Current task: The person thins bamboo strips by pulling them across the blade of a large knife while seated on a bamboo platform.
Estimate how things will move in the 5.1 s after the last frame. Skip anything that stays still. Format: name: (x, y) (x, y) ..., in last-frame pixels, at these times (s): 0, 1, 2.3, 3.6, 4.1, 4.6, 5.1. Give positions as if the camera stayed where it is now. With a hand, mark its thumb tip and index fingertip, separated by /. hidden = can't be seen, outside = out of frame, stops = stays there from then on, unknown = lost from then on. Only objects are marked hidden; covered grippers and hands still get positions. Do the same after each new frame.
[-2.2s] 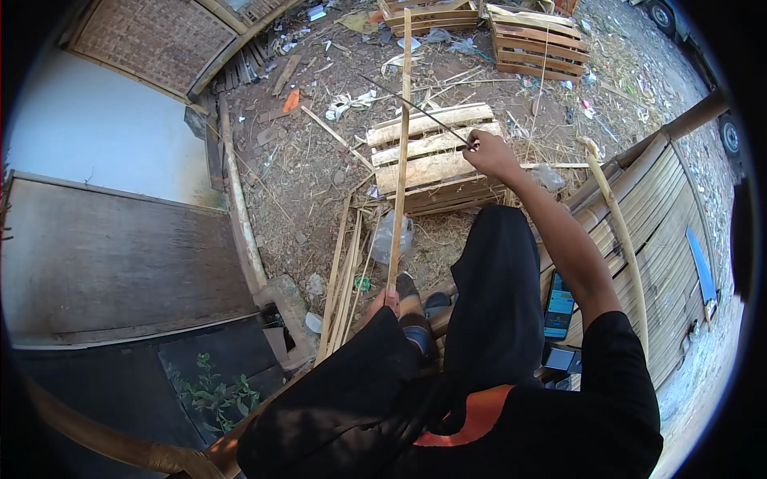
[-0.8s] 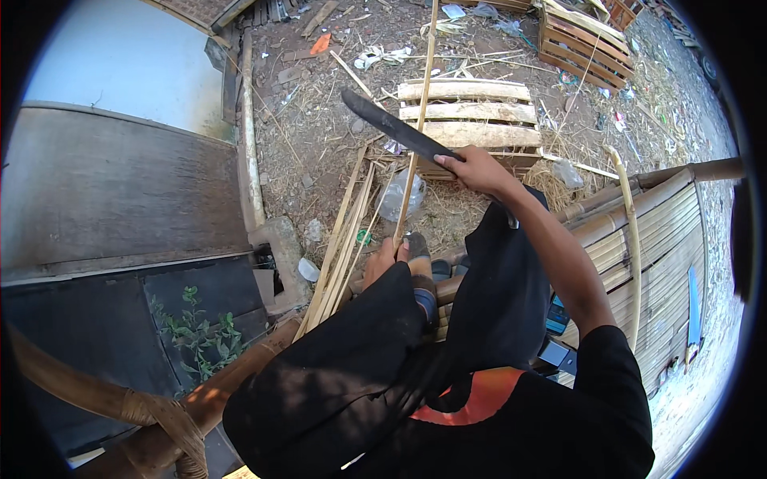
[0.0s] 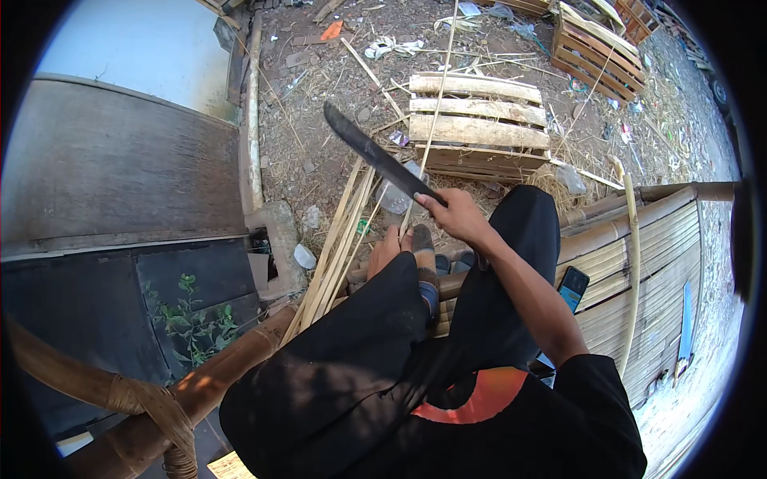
large knife: (399, 176) (404, 175) (439, 138) (437, 136) (418, 165) (397, 176) (433, 143)
thin bamboo strip: (433, 126) (434, 132) (455, 126) (444, 123) (445, 128) (443, 133) (447, 134)
left hand: (408, 231)/(401, 234) (410, 229)/(401, 236) (404, 236)/(415, 251) (405, 239)/(410, 256) (410, 242)/(405, 257) stops
right hand: (420, 198)/(429, 211) (426, 196)/(441, 213) (456, 160)/(455, 184) (448, 164)/(451, 188) (438, 187)/(445, 210) (430, 194)/(438, 213) (448, 160)/(452, 181)

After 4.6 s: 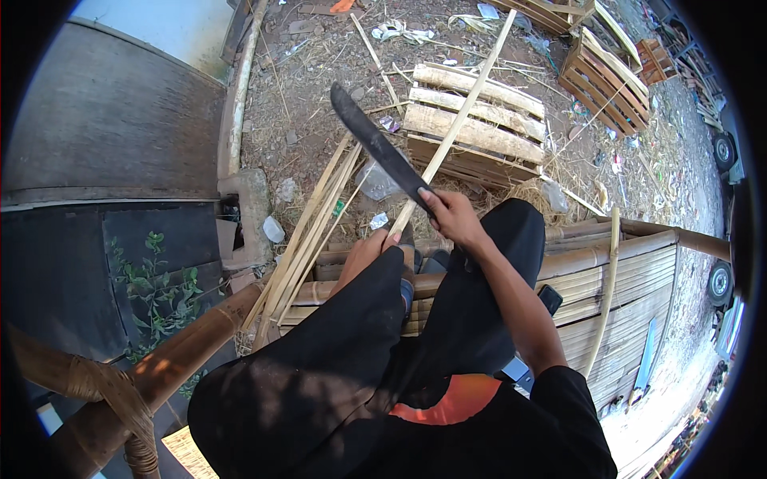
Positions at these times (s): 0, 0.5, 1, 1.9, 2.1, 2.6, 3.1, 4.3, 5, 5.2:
large knife: (394, 165) (437, 139) (466, 129) (394, 184) (402, 171) (448, 135) (439, 153) (589, 278) (584, 294) (585, 293)
thin bamboo strip: (453, 132) (457, 133) (460, 135) (451, 139) (435, 134) (437, 152) (324, 168) hidden hidden hidden
left hand: (398, 236)/(390, 246) (401, 240)/(393, 250) (402, 245)/(397, 251) (403, 244)/(405, 223) (396, 247)/(397, 225) (393, 248)/(398, 231) (317, 217)/(318, 209) (286, 235)/(283, 213) outside outside
right hand: (426, 190)/(429, 211) (451, 159)/(449, 181) (472, 146)/(470, 169) (440, 204)/(431, 191) (453, 180)/(447, 170) (478, 161)/(475, 154) (479, 175)/(480, 169) (589, 300)/(597, 292) (569, 328)/(587, 318) (567, 321)/(588, 309)

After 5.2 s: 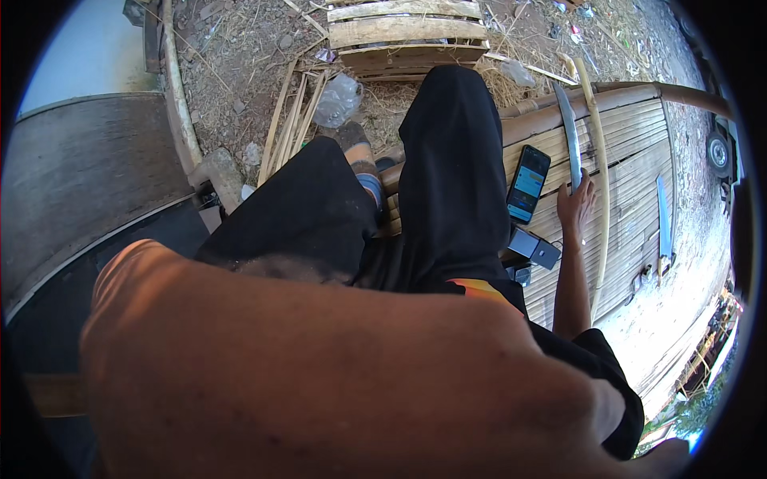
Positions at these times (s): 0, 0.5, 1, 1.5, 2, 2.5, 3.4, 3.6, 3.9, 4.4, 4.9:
wide bamboo strip: (603, 174) (603, 174) (603, 174) (603, 174) (603, 174) (603, 174) (599, 185) (599, 186) (595, 173) (546, 62) (481, 25)
left hand: (422, 417)/(489, 401) (420, 385)/(471, 363) (413, 395)/(450, 368) (330, 411)/(322, 374) (295, 475)/(292, 426) outside/(288, 425) (223, 457)/(208, 340) (213, 438)/(182, 313) (243, 442)/(214, 305) (403, 40)/outside (358, 117)/(335, 109)
right hand: (564, 183)/(582, 166) (566, 187)/(585, 175) (563, 185)/(581, 181) (600, 200)/(599, 182) outside/(546, 475) outside (587, 222)/(606, 211) (593, 221)/(607, 213) (603, 207)/(603, 204) (575, 108)/(580, 89) (518, 68)/(527, 27)

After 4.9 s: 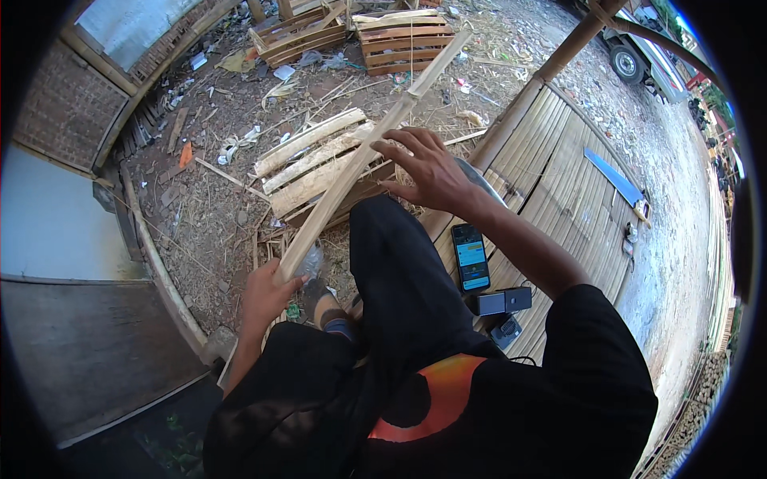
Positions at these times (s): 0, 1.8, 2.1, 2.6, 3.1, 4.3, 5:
large knife: (485, 187) (248, 231) (243, 240) (245, 267) (250, 230) (278, 205) (308, 202)
wide bamboo strip: (366, 153) (182, 277) (184, 292) (188, 295) (187, 287) (197, 287) (196, 272)
left hand: (305, 280)/(288, 279) (162, 290)/(157, 263) (169, 301)/(158, 277) (171, 307)/(159, 285) (172, 299)/(161, 272) (172, 308)/(165, 270) (169, 293)/(169, 261)
right hand: (395, 181)/(381, 146) (299, 264)/(307, 253) (298, 261)/(304, 252) (307, 262)/(306, 252) (304, 254)/(309, 248) (308, 240)/(320, 238) (316, 225)/(328, 243)

